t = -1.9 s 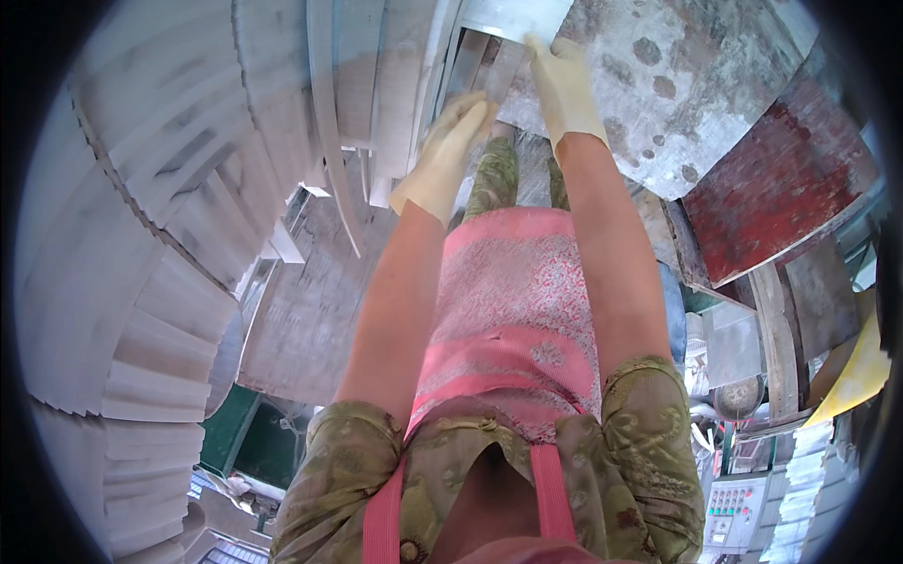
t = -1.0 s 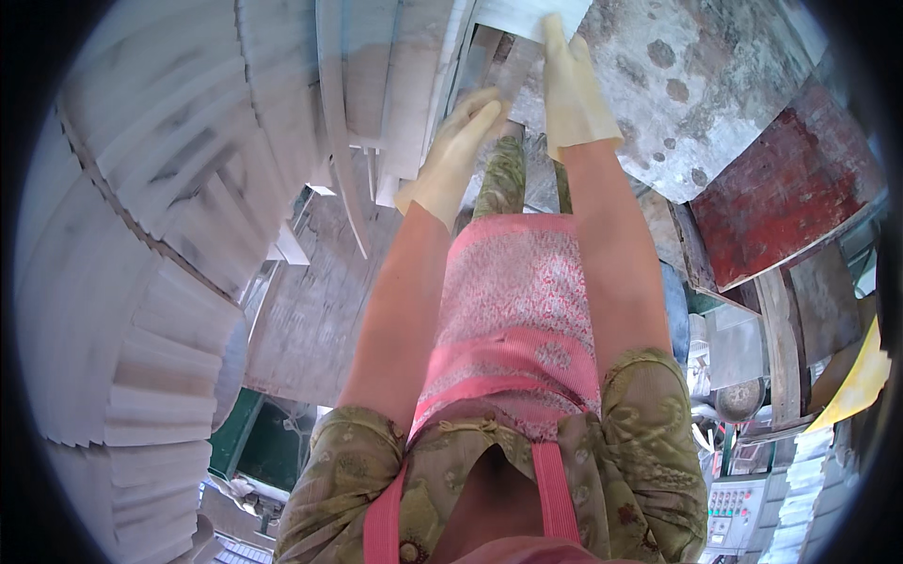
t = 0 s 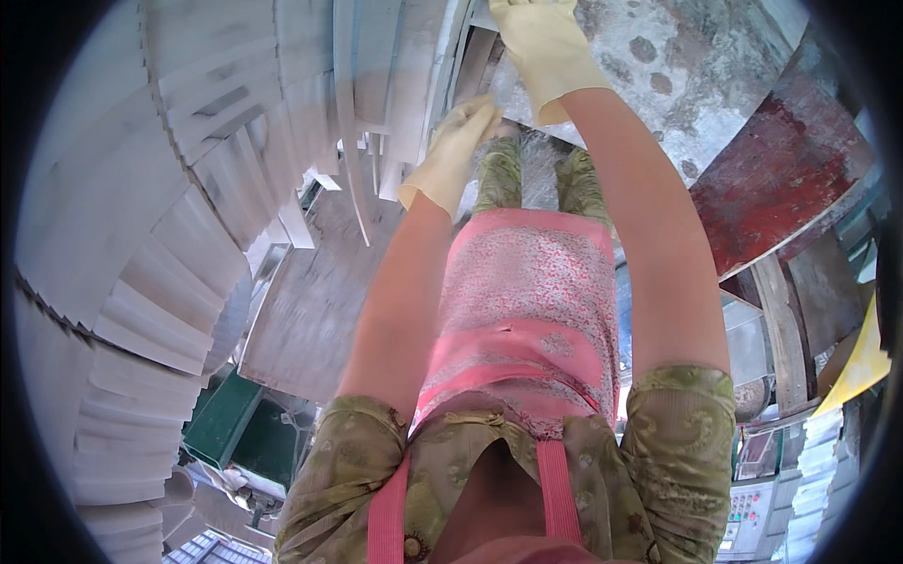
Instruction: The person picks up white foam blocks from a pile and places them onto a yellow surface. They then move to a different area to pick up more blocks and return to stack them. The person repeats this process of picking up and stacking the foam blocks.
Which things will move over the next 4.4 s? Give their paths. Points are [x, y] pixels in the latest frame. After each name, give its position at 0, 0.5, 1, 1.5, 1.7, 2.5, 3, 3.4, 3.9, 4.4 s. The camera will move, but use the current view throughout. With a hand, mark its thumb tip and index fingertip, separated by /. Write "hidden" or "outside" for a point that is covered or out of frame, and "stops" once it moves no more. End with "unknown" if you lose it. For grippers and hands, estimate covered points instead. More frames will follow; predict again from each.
left hand: [487, 104]/[491, 99] [495, 121]/[498, 117] [487, 161]/[488, 156] [534, 233]/[531, 212] [637, 372]/[652, 310] [694, 427]/[700, 394] [523, 274]/[522, 246] [442, 247]/[447, 237] [447, 247]/[454, 238] [499, 242]/[501, 227]
right hand: [491, 11]/outside [560, 41]/[569, 16] [525, 44]/[533, 22] [668, 250]/[651, 247] [692, 343]/[675, 330] [707, 389]/[700, 365] [696, 226]/[666, 180] [549, 59]/[546, 5] [551, 3]/[540, 13] [570, 224]/[564, 229]

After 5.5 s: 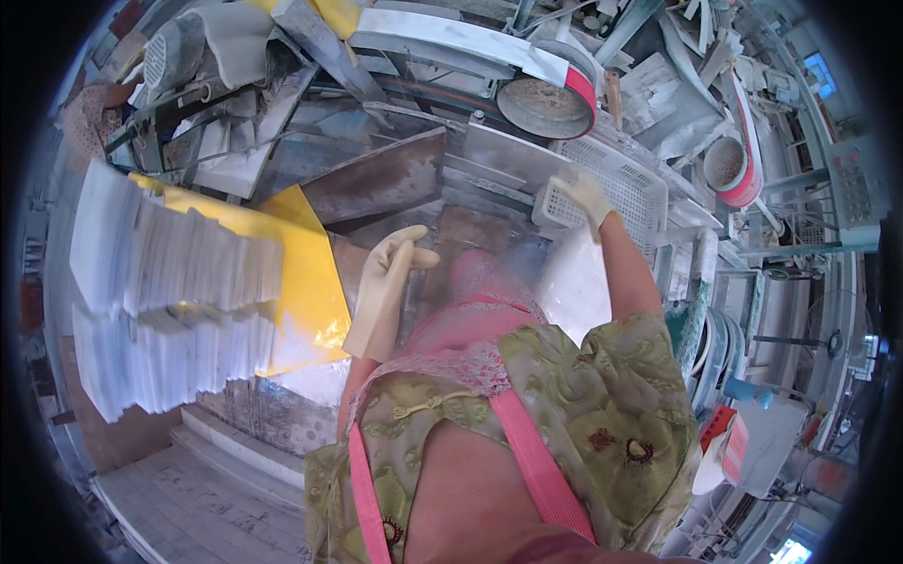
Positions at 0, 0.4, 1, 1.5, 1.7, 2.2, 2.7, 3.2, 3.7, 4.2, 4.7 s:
pair of white square tiles with grey veining: [547, 66] [547, 66] [547, 66] [509, 45] [478, 38] [385, 69] [327, 191] [311, 275] [303, 352] [368, 497] [540, 548]
left hand: [407, 241]/[419, 232] [376, 186]/[379, 186] [401, 134]/[404, 138] [434, 82]/[435, 90] [446, 27]/[452, 47] [385, 77]/[376, 91] [330, 201]/[328, 210] [334, 273]/[336, 286] [325, 325]/[312, 325] [379, 473]/[382, 470] [534, 543]/[536, 530]
right hand: [547, 180]/[558, 168] [539, 101]/[542, 57] [507, 81]/[504, 39] [513, 74]/[505, 26] [482, 74]/[469, 13] [396, 107]/[348, 56] [348, 160]/[291, 131] [272, 258]/[261, 242] [244, 330]/[245, 327] [328, 491]/[314, 496] [351, 424]/[351, 423]

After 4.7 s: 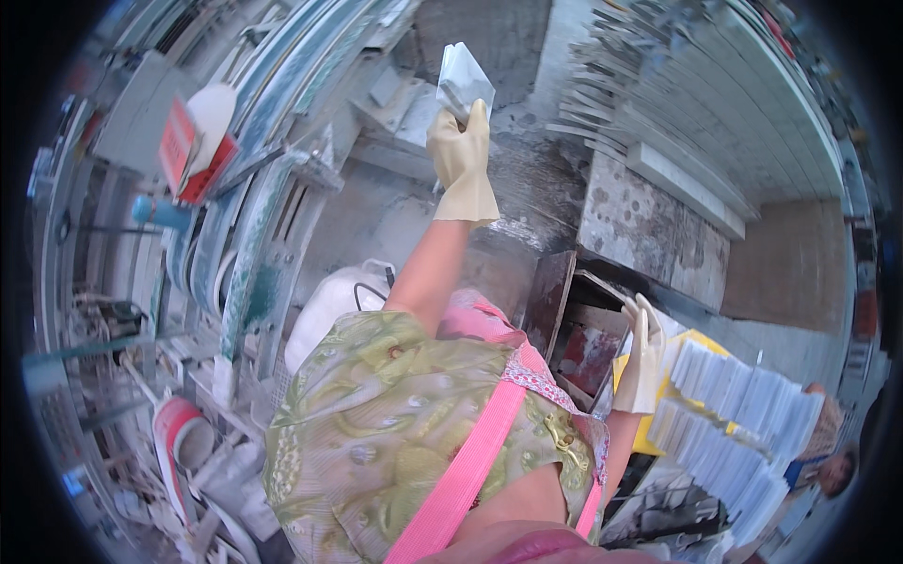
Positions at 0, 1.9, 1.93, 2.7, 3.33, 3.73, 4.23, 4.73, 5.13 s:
pair of white square tiles with grey veining: [464, 85] [605, 225] [614, 246] [621, 383] [633, 374] stops
left hand: [479, 104]/[468, 116] [596, 230]/[597, 234] [608, 241]/[612, 252] [629, 378]/[618, 372] [639, 377]/[631, 354] stops
right hand: [644, 313]/[638, 299] [623, 315]/[653, 306] [623, 311]/[665, 303] [588, 447]/[597, 441] [392, 538]/[376, 537] [393, 532]/[375, 535] [395, 528]/[376, 537] [391, 534]/[396, 556] [413, 536]/[430, 562]

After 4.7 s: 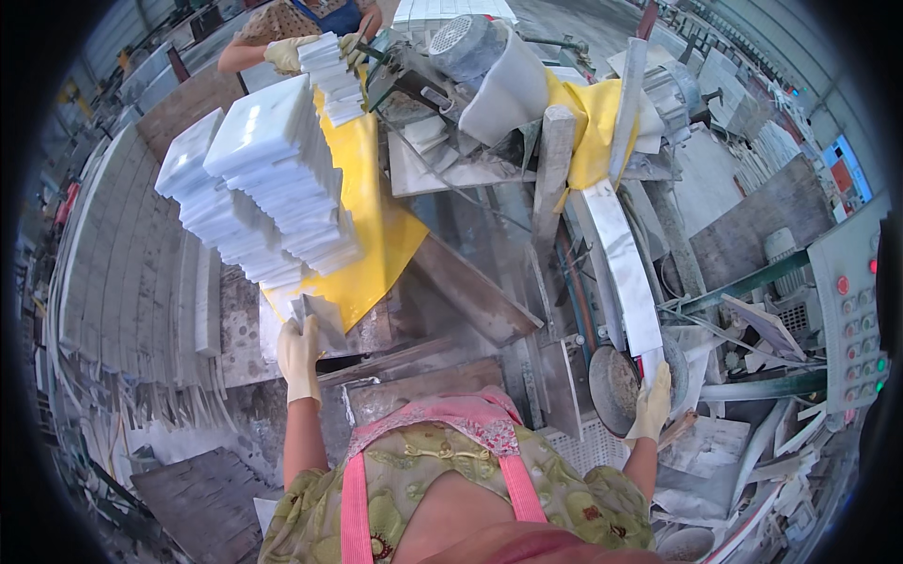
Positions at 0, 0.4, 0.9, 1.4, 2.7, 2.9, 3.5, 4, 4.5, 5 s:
pair of white square tiles with grey veining: [319, 321] [316, 322] [317, 321] [315, 307] [297, 308] [303, 309] [305, 306] [311, 296] stops
pair of white square tiles: [642, 333] [642, 333] [647, 335] [345, 319] [306, 310] [313, 310] [315, 306] [318, 294] stops
white square marble tile: hidden hidden hidden hidden [642, 321] [642, 321] [642, 321] [642, 321] [642, 321] [638, 302]
left hand: [309, 316]/[302, 332] [309, 318]/[304, 332] [315, 317]/[302, 308] [314, 295]/[311, 306] [301, 310]/[277, 290] [311, 302]/[285, 290] [315, 302]/[286, 291] [315, 303]/[281, 291] [326, 295]/[306, 289] [332, 287]/[318, 290]
right hand: [642, 384]/[664, 362] [629, 368]/[649, 332] [648, 346]/[662, 333] [382, 300]/[380, 293] [617, 342]/[647, 332] [620, 342]/[654, 333] [622, 342]/[654, 339] [631, 342]/[645, 346] [627, 340]/[654, 309] [626, 292]/[624, 287]

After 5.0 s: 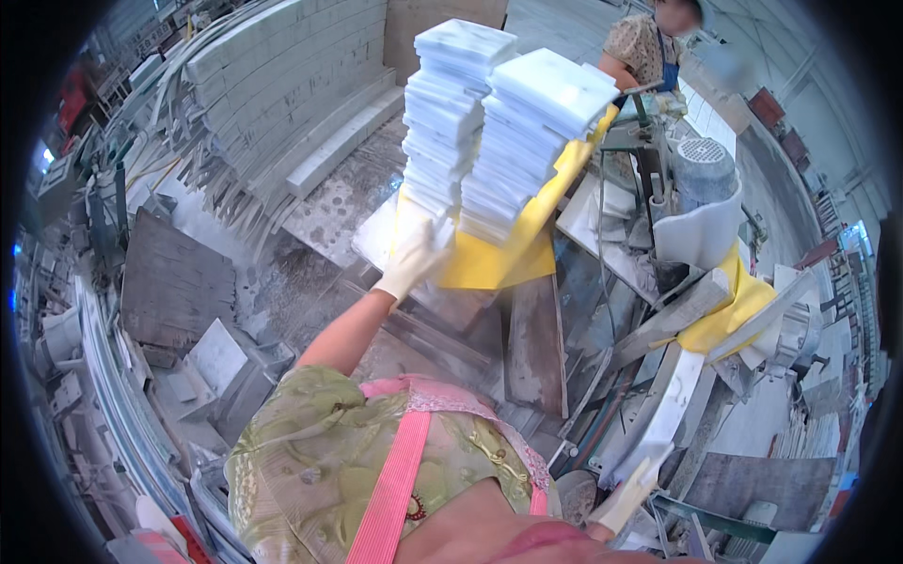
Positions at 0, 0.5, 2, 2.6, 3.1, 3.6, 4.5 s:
pair of white square tiles with grey veining: [437, 237] hidden [440, 244] [433, 264] [436, 257] [433, 246] [433, 240]
pair of white square tiles: [444, 240] hidden [445, 249] [437, 268] [441, 261] [440, 252] [441, 247]
white square marble tile: [646, 465] [472, 254] [477, 296] [481, 303] [497, 296] [502, 292] [528, 286]
left hand: [459, 246]/[441, 237] [462, 242]/[440, 206] [453, 245]/[436, 229] [450, 238]/[424, 219] [442, 235]/[438, 228] [450, 242]/[431, 232] [446, 245]/[425, 232]
right hand: [645, 451]/[644, 445] [459, 256]/[481, 241] [487, 312]/[477, 293] [487, 326]/[498, 288] [509, 327]/[513, 287] [516, 322]/[523, 283] [532, 300]/[530, 304]

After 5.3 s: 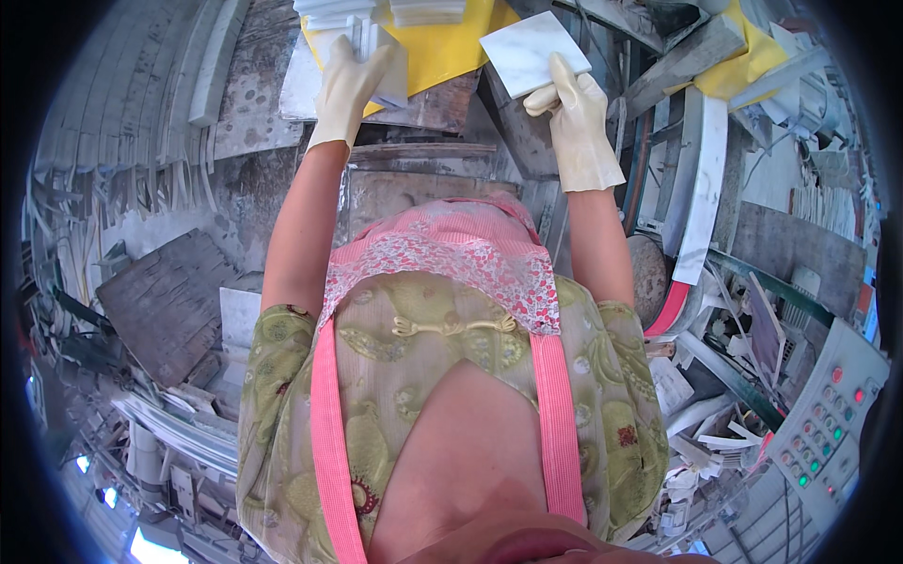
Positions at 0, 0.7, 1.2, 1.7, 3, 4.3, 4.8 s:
pair of white square tiles with grey veining: [371, 56] [378, 58] [388, 67] [390, 84] [396, 96] [357, 52] [363, 60]
pair of white square tiles: [385, 61] [389, 58] [398, 68] [399, 84] [403, 95] [370, 54] [378, 62]
white square marble tile: [533, 54] [445, 68] [451, 78] [463, 83] [463, 82] [500, 31] hidden
left hand: [388, 50]/[355, 53] [393, 53]/[339, 40] [397, 53]/[340, 47] [387, 56]/[338, 48] [384, 53]/[339, 47] [380, 63]/[344, 50] [379, 65]/[347, 57]
right hand: [554, 57]/[531, 75] [465, 82]/[454, 87] [436, 116]/[479, 50] [464, 88]/[502, 47] [452, 109]/[495, 68] [545, 27]/[543, 27] unknown

